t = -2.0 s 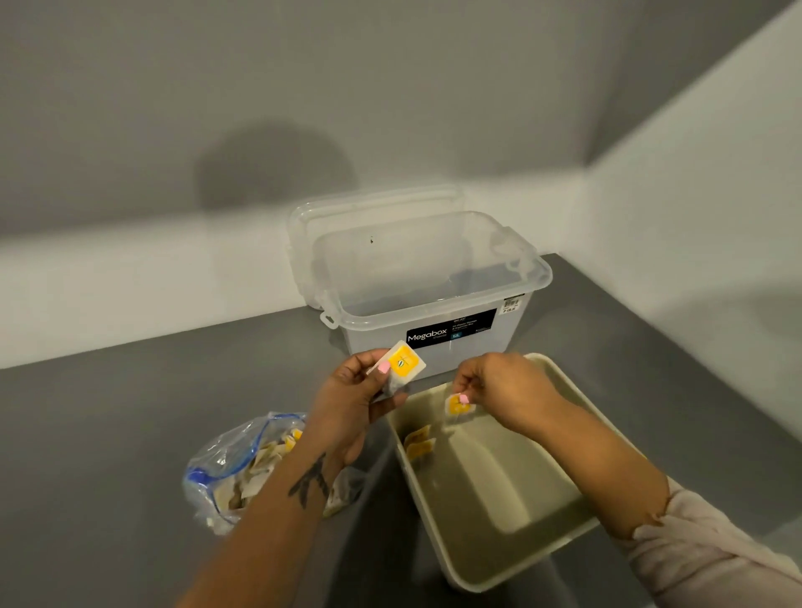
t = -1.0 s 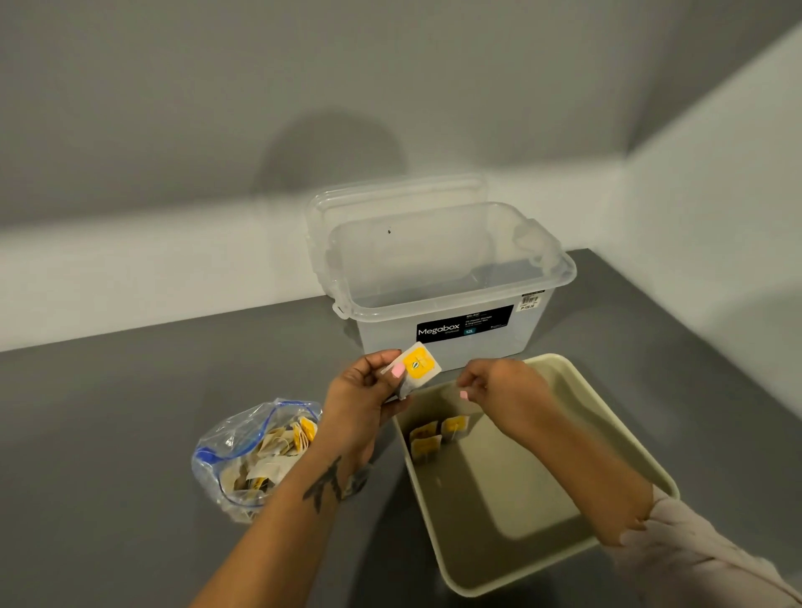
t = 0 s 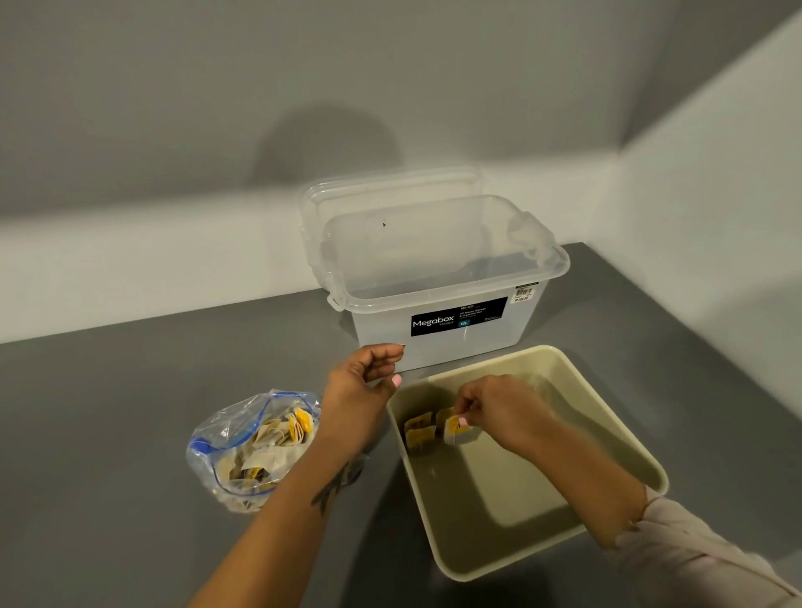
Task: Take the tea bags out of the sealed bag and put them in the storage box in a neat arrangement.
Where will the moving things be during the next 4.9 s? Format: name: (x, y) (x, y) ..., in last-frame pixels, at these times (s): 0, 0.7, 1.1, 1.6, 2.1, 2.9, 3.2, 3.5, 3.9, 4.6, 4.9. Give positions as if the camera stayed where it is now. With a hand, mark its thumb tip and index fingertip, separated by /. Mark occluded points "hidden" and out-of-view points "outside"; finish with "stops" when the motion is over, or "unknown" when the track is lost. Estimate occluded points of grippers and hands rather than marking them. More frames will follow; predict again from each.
tea bag with yellow tag: hidden hidden hidden hidden hidden (277, 408) (288, 391) (306, 373) (413, 364) (482, 405) (475, 408)
tea bag with yellow tag: hidden hidden hidden hidden hidden (267, 416) (264, 412) (246, 386) (310, 365) (411, 371) (419, 377)
left hand: (399, 374)/(403, 347) (395, 379)/(399, 354) (348, 368)/(354, 346) (255, 392)/(256, 399) (236, 424)/(272, 385) (268, 405)/(267, 401) (265, 396)/(261, 397) (250, 370)/(248, 376) (308, 350)/(302, 356) (393, 358)/(391, 361) (401, 366)/(399, 370)
right hand: (461, 407)/(453, 407) (455, 423)/(451, 409) (423, 380)/(432, 371) (299, 396)/(300, 392) (295, 422)/(296, 417) (270, 416)/(276, 409) (282, 387)/(281, 380) (312, 360)/(307, 360) (418, 348)/(411, 351) (491, 391)/(479, 396) (488, 393)/(474, 398)

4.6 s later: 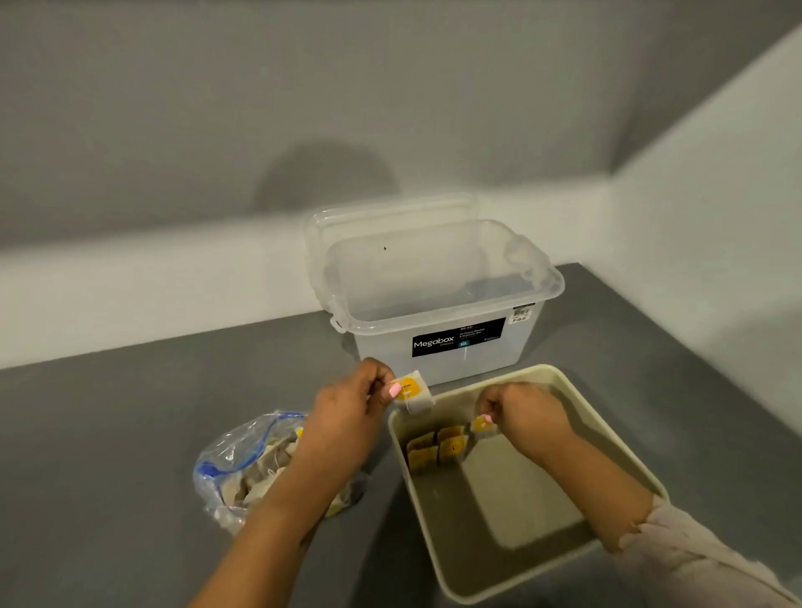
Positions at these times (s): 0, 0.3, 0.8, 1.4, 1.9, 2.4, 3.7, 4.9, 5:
tea bag with yellow tag: (414, 391) (420, 397) (429, 398) (473, 402) (488, 420) (483, 444) stops
left hand: (395, 379)/(394, 381) (403, 387)/(401, 391) (415, 387)/(411, 392) (463, 384)/(461, 386) (451, 399)/(462, 381) (427, 405)/(441, 389) (326, 389)/(330, 398) (253, 419)/(271, 392) (254, 416)/(275, 381)
right hand: (491, 411)/(480, 416) (489, 412)/(476, 418) (484, 407)/(474, 412) (468, 380)/(464, 375) (494, 396)/(490, 401) (495, 428)/(486, 434) (431, 381)/(441, 373) (270, 424)/(259, 423) (265, 416)/(253, 415)

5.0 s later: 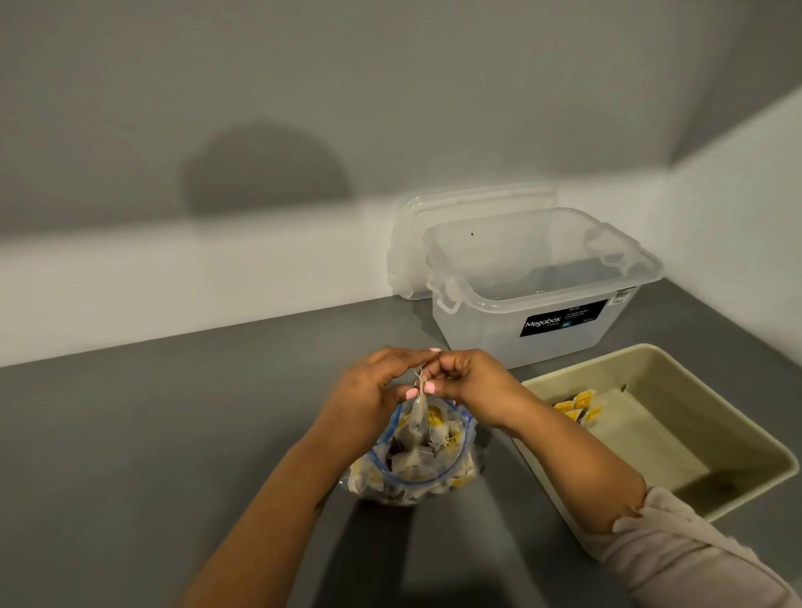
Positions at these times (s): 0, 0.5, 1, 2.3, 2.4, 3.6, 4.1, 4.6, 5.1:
tea bag with yellow tag: (419, 407) (403, 405) (404, 425) (531, 375) (550, 373) (591, 378) (602, 377) (632, 386) (619, 405)
tea bag with yellow tag: hidden hidden hidden (587, 363) (609, 364) (605, 397) stops
left hand: (414, 388)/(435, 354) (402, 392)/(402, 395) (392, 417)/(402, 421) (530, 365)/(536, 355) (550, 363)/(554, 353) (587, 369)/(599, 361) (595, 368)/(601, 354) (622, 375)/(617, 343) (591, 366)/(594, 345)
right hand: (420, 389)/(418, 386) (427, 383)/(425, 382) (441, 407)/(436, 393) (595, 351)/(590, 350) (619, 350)/(611, 352) (618, 378)/(604, 382) (623, 354)/(614, 351) (641, 368)/(643, 373) (628, 384)/(615, 379)

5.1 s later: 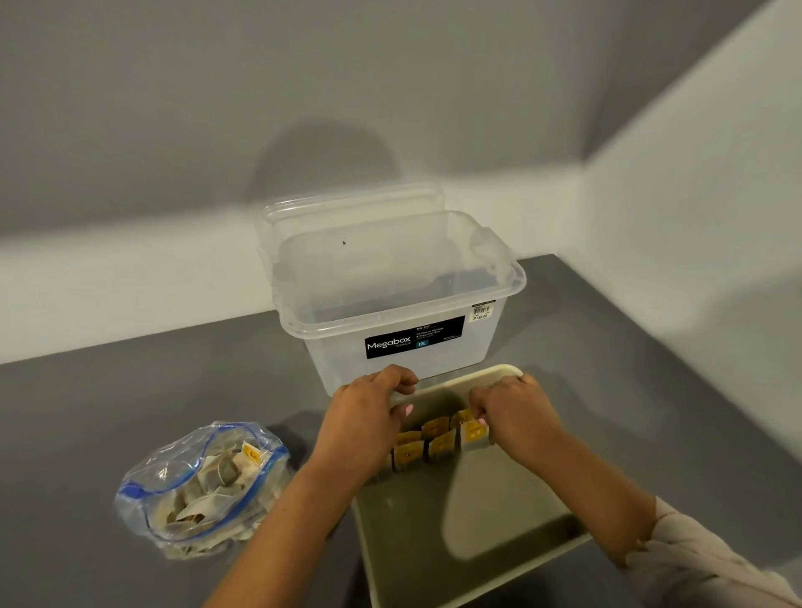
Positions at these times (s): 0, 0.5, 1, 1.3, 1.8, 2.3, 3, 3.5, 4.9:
tea bag with yellow tag: hidden hidden hidden hidden hidden hidden (205, 445) (192, 413) (217, 401)
left hand: (411, 398)/(418, 373) (401, 396)/(410, 373) (401, 396)/(411, 373) (376, 398)/(389, 378) (213, 413)/(216, 423) (182, 473)/(223, 431) (182, 465)/(214, 425) (181, 406)/(179, 414) (209, 391)/(200, 401)
right hand: (482, 411)/(471, 405) (482, 415)/(469, 406) (485, 411)/(469, 401) (451, 376)/(451, 366) (273, 398)/(276, 380) (201, 490)/(195, 479) (214, 438)/(209, 444) (197, 426)/(205, 417) (193, 439)/(213, 432)

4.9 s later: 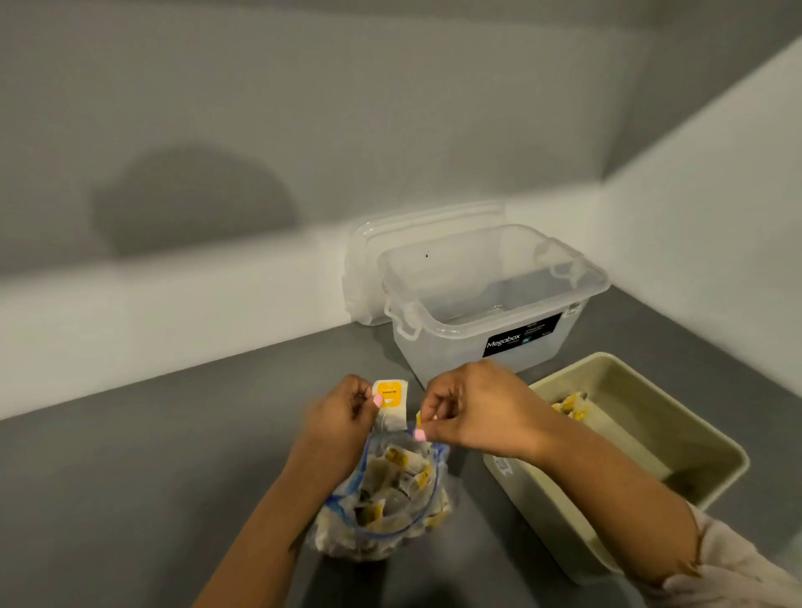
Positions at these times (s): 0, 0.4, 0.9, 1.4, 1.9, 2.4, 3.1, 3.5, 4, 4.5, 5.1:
tea bag with yellow tag: (390, 402) (459, 386) (518, 379) (534, 380) (548, 376) (558, 378) (599, 380) (609, 395) (598, 406) stops
tea bag with yellow tag: (424, 426) (528, 390) (611, 383) (592, 395) stops
left hand: (377, 394)/(375, 403) (446, 376)/(445, 382) (509, 368)/(511, 374) (526, 368)/(532, 377) (541, 365)/(546, 371) (552, 368)/(559, 374) (594, 371)/(592, 369) (571, 368)/(565, 348) (565, 375)/(559, 353) (559, 373)/(555, 352) (528, 374)/(530, 350)
right hand: (414, 431)/(423, 424) (536, 368)/(517, 358) (617, 357)/(603, 357) (601, 370)/(589, 377) (594, 376)/(589, 378) (603, 373)/(586, 373) (600, 355)/(594, 356) (614, 368)/(603, 378) (599, 379)/(593, 382) (606, 382)/(585, 375) (615, 378)/(597, 367)

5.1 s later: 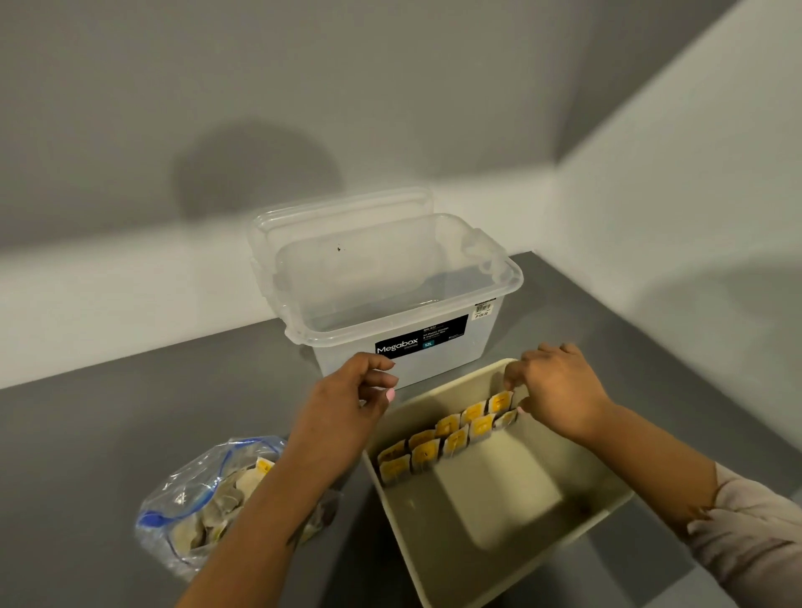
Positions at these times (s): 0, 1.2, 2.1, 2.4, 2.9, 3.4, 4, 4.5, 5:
tea bag with yellow TEA tag: hidden hidden (198, 469) (191, 447) (196, 453) (197, 424) (297, 407) (373, 414) (341, 404)
tea bag with yellow tag: hidden hidden hidden hidden hidden (237, 429) (316, 410) (400, 417) (413, 469)
left hand: (394, 389)/(397, 363) (212, 504)/(242, 452) (202, 462)/(206, 463) (189, 443)/(197, 445) (195, 446)/(200, 448) (192, 420)/(201, 411) (293, 403)/(314, 405) (391, 418)/(386, 402) (332, 398)/(344, 402)
right hand: (514, 390)/(499, 377) (225, 512)/(206, 514) (207, 443)/(187, 433) (250, 457)/(253, 448) (259, 456)/(266, 446) (243, 417)/(244, 423) (327, 397)/(328, 400) (400, 396)/(403, 394) (410, 448)/(409, 455)

